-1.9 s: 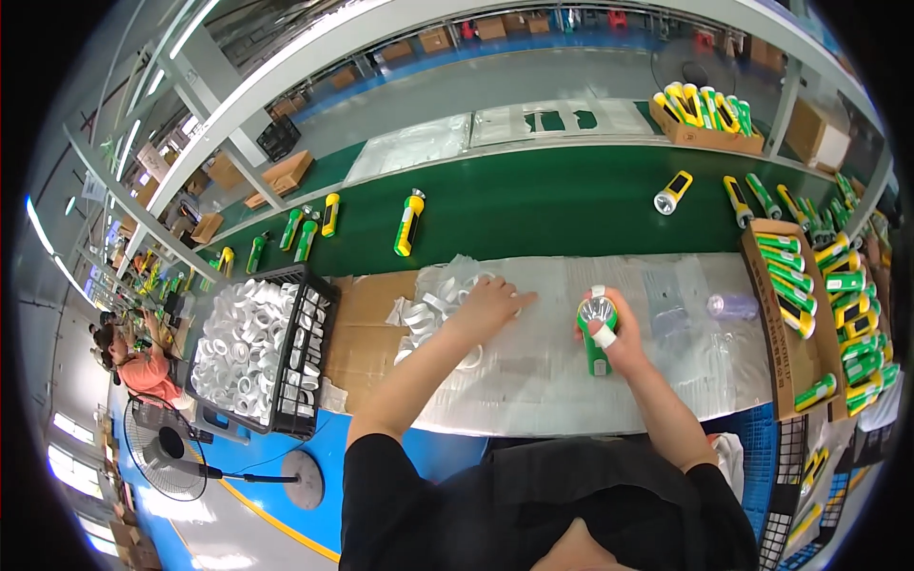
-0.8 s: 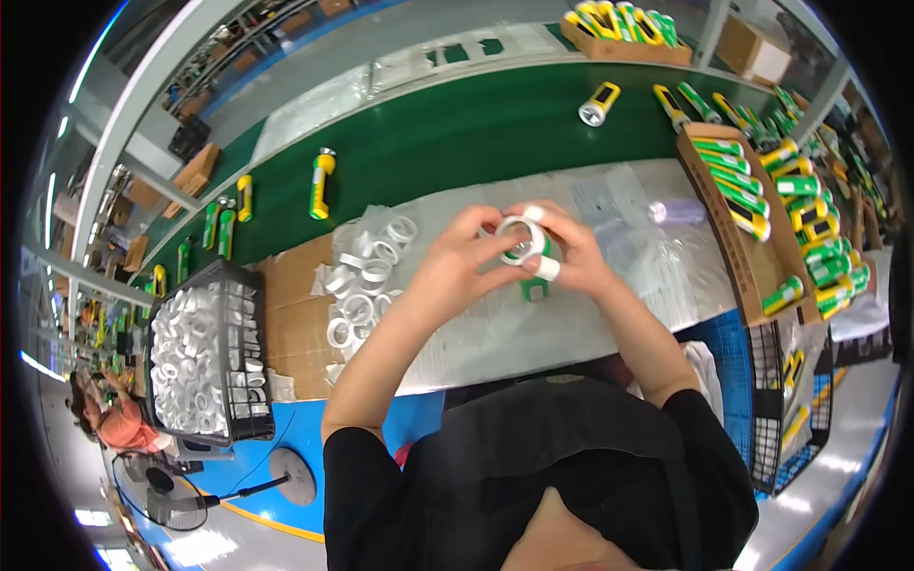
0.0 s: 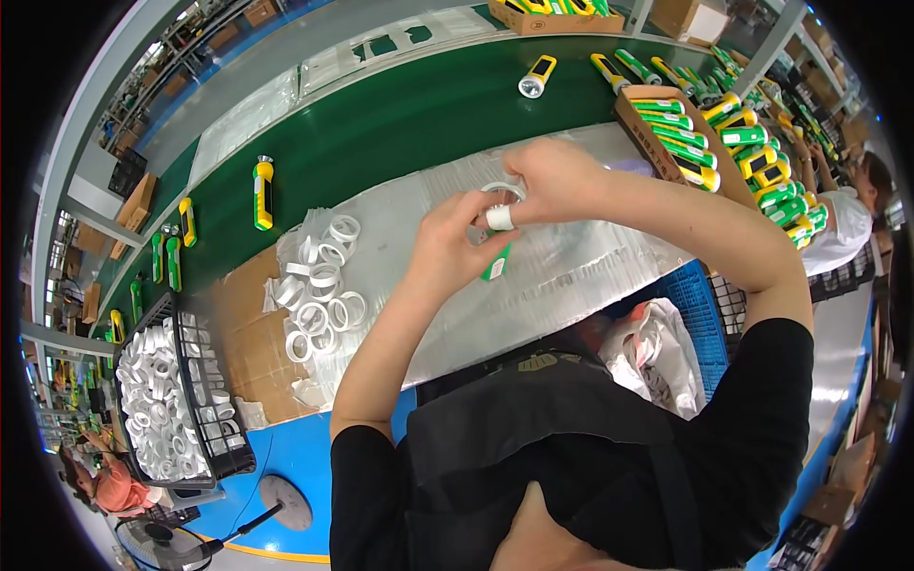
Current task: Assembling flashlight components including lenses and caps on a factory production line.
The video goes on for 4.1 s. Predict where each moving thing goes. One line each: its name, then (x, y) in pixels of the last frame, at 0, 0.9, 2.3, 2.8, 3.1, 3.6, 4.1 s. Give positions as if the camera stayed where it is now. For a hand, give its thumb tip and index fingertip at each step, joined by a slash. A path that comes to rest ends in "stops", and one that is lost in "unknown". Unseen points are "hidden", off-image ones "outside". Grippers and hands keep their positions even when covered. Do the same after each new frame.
green and yellow flashlight: (496, 254) (493, 259) (467, 82) (527, 71) stops
green and yellow flashlight: (263, 194) (263, 194) (278, 176) (377, 156) (500, 247) (542, 306) (597, 278)
white plastic ring cap: (501, 198) (497, 200) (506, 76) (544, 84) stops
left hand: (510, 235)/(502, 204) (508, 232)/(497, 201) (325, 160)/(293, 145) (385, 182)/(358, 154) (445, 229)/(424, 193) (512, 260)/(531, 255) (560, 219)/(545, 183)
right hand: (516, 216)/(534, 188) (497, 217)/(525, 181) (504, 78)/(513, 74) (438, 134)/(428, 143) (500, 193)/(477, 202) (506, 281)/(492, 261) (583, 247)/(565, 233)

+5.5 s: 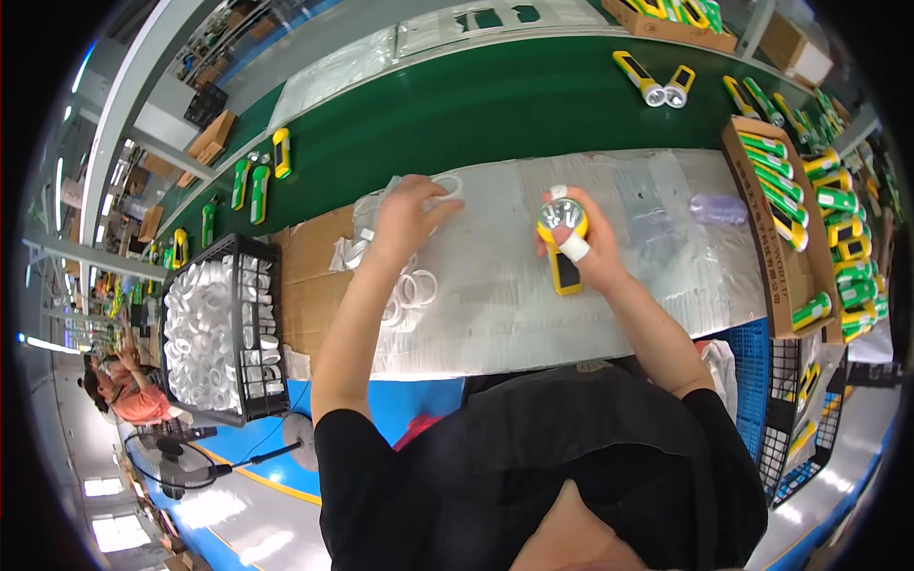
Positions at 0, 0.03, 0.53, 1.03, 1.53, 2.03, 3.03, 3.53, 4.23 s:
green and yellow flashlight: (563, 250) (562, 248) (597, 270) (598, 276) (597, 288) (583, 284) (579, 293) (547, 189) (614, 64)
green and yellow flashlight: (281, 153) (281, 153) (281, 153) (281, 153) (281, 153) (281, 153) (281, 153) (281, 153) (298, 134)
white plastic ring cap: (444, 187) (455, 184) (557, 222) (604, 221) (601, 223) (591, 216) (594, 223) (576, 150) hidden
left hand: (451, 218)/(442, 200) (461, 214)/(452, 198) (556, 259)/(556, 223) (601, 251)/(600, 219) (604, 251)/(602, 216) (592, 250)/(590, 220) (597, 253)/(592, 209) (553, 220)/(554, 185) (324, 148)/(322, 145)
right hand: (552, 224)/(545, 197) (551, 226)/(545, 198) (563, 237)/(557, 182) (636, 234)/(614, 213) (601, 269)/(604, 212) (589, 229)/(627, 195) (586, 237)/(592, 201) (581, 147)/(572, 148) (632, 82)/(646, 71)

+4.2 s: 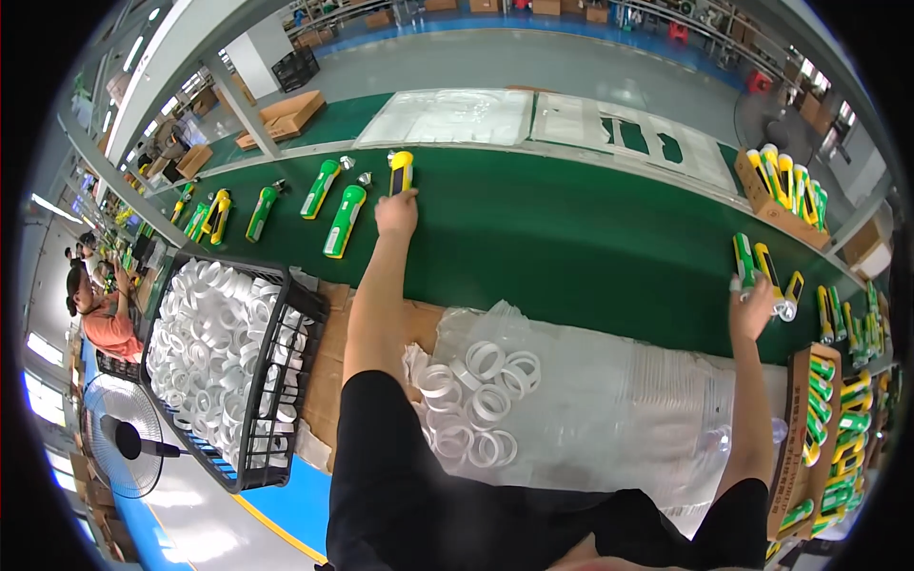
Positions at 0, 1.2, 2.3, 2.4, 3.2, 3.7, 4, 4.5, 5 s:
green and yellow flashlight: (744, 264) (774, 302) stops
green and yellow flashlight: (401, 176) outside (661, 556) (654, 557) (661, 498) (670, 506) (669, 513) (665, 507) (659, 498)
white plastic ring cap: hidden hidden hidden hidden (634, 425) (660, 444) (675, 459) (692, 467) (695, 455)
left hand: (416, 198)/(414, 193) (668, 548)/(687, 511) (645, 508)/(671, 487) (640, 506)/(667, 487) (625, 450)/(632, 417) (643, 476)/(662, 453) (657, 489)/(682, 464) (675, 491)/(693, 470) (679, 483)/(698, 462)
right hand: (743, 277)/(759, 270) (645, 510)/(643, 482) (653, 506)/(643, 472) (646, 506)/(637, 470) (656, 454)/(659, 417) (663, 466)/(666, 421) (679, 474)/(705, 444) (709, 485)/(702, 457) (688, 482)/(707, 457)

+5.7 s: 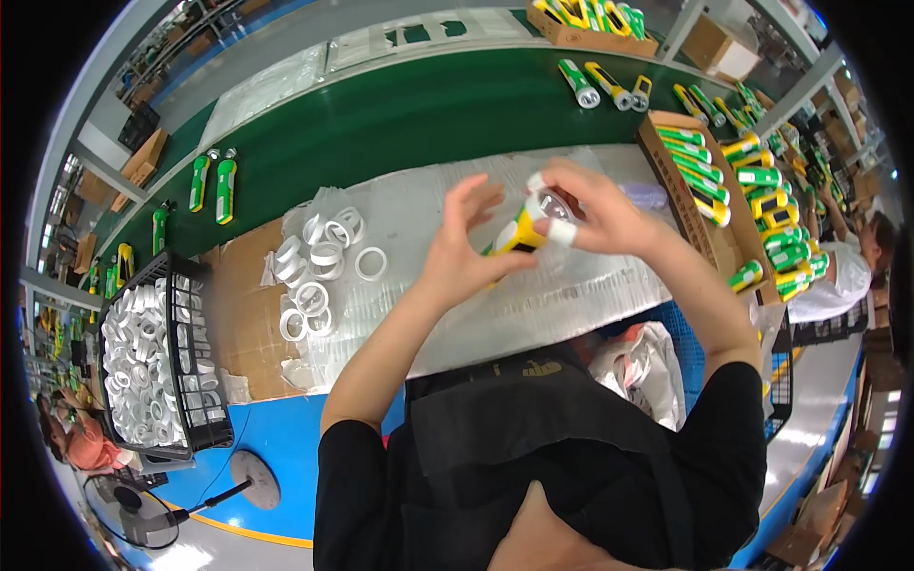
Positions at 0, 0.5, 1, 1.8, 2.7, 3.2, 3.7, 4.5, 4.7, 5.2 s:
green and yellow flashlight: (520, 238) (441, 132) (534, 74) (580, 88) stops
green and yellow flashlight: (226, 190) (226, 190) (245, 164) (529, 322) (584, 297) (611, 294) (585, 288) (540, 297) (527, 301) (479, 244)
white plastic ring cap: (550, 210) (506, 123) (537, 114) (591, 102) stops
left hand: (531, 252)/(508, 195) (453, 165)/(441, 127) (258, 182)/(238, 167) (486, 210)/(508, 203) (591, 257)/(586, 235) (561, 232)/(560, 190) (566, 283)/(561, 206) (508, 285)/(526, 253) (498, 282)/(517, 260) (398, 249)/(384, 230)
right hand: (541, 225)/(537, 189) (500, 113)/(496, 110) (545, 92)/(562, 83) (509, 300)/(490, 280) (563, 262)/(548, 251) (609, 266)/(584, 252) (589, 284)/(564, 254) (512, 287)/(496, 255) (497, 292)/(480, 264) (469, 227)/(465, 203)

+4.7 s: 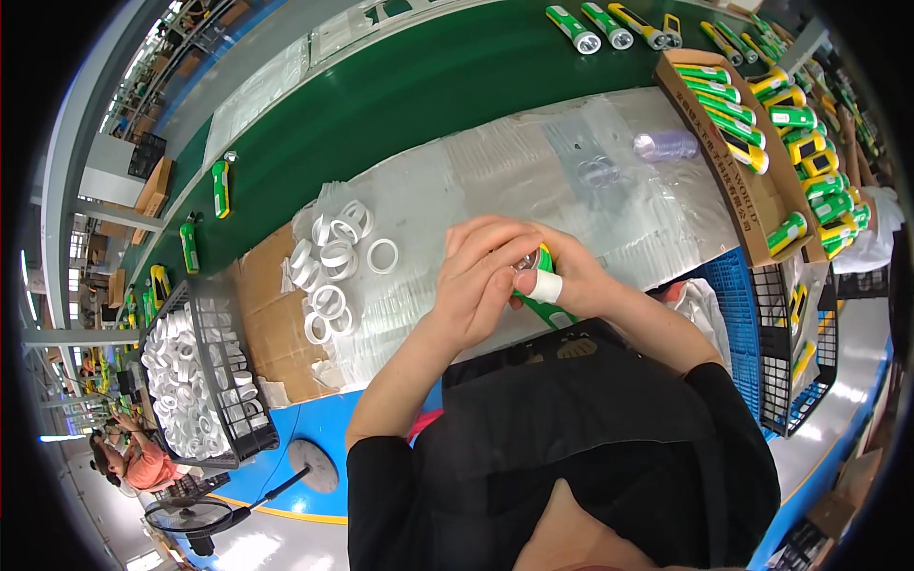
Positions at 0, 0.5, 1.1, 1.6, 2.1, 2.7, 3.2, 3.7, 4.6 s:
green and yellow flashlight: (543, 290) (467, 238) (490, 240) (504, 252) (518, 247) (507, 264) (501, 266) (503, 259) (498, 266)
white plastic ring cap: (383, 256) (383, 256) (462, 205) (473, 206) (526, 187) (520, 191) (517, 196) (508, 195) (518, 199)
left hand: (511, 268)/(530, 241) (404, 238)/(387, 221) (483, 237)/(463, 207) (486, 240)/(476, 203) (536, 223)/(528, 186) (532, 222)/(525, 189) (541, 216)/(532, 181) (534, 210)/(525, 177) (532, 219)/(506, 158)
right hand: (510, 279)/(491, 246) (473, 207)/(467, 178) (465, 229)/(459, 184) (493, 228)/(470, 172) (572, 188)/(547, 174) (523, 198)/(544, 159) (529, 230)/(527, 171) (510, 212)/(526, 147) (526, 199)/(532, 167)

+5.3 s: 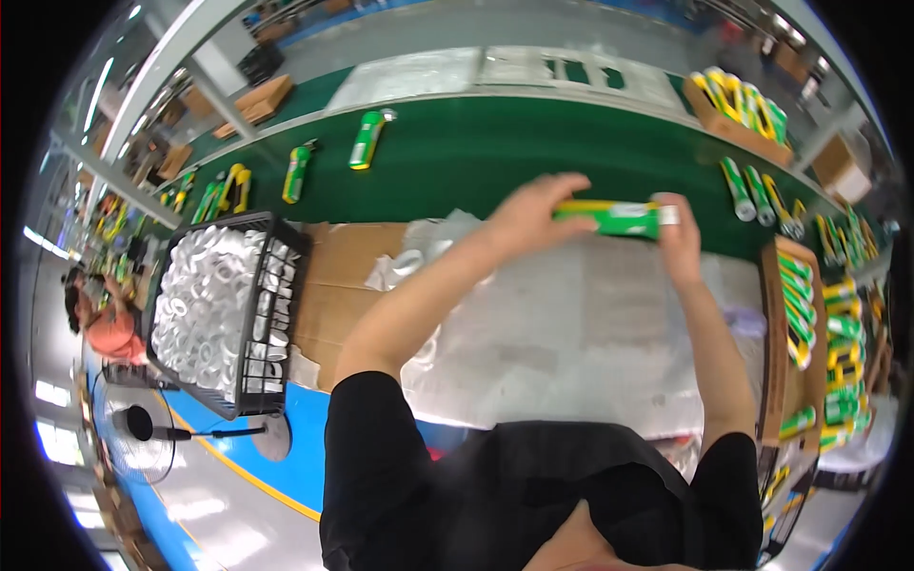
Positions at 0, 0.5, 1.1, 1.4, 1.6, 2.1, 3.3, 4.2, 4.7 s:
green and yellow flashlight: (614, 217) (707, 174) (732, 201) stops
green and yellow flashlight: (367, 140) (373, 131) (661, 342) (654, 440) (660, 446) (703, 430) (644, 359) (663, 380) (666, 389)
white plastic ring cap: (665, 217) (715, 197) (743, 226) stops
white plastic ring cap: hidden hidden hidden hidden hidden hidden (486, 251) (626, 310) (658, 314)
left hand: (575, 219)/(569, 178) (383, 158)/(383, 142) (592, 320)/(589, 279) (625, 295)/(648, 298) (637, 338)/(652, 353) (681, 332)/(687, 298) (499, 269)/(487, 257) (618, 346)/(627, 317) (645, 344)/(656, 316)
right hand: (670, 207)/(665, 200) (704, 185)/(719, 180) (651, 291)/(635, 274) (633, 398)/(608, 364) (623, 399)/(610, 365) (701, 377)/(683, 356) (620, 306)/(617, 279) (625, 332)/(640, 281) (683, 333)/(665, 312)

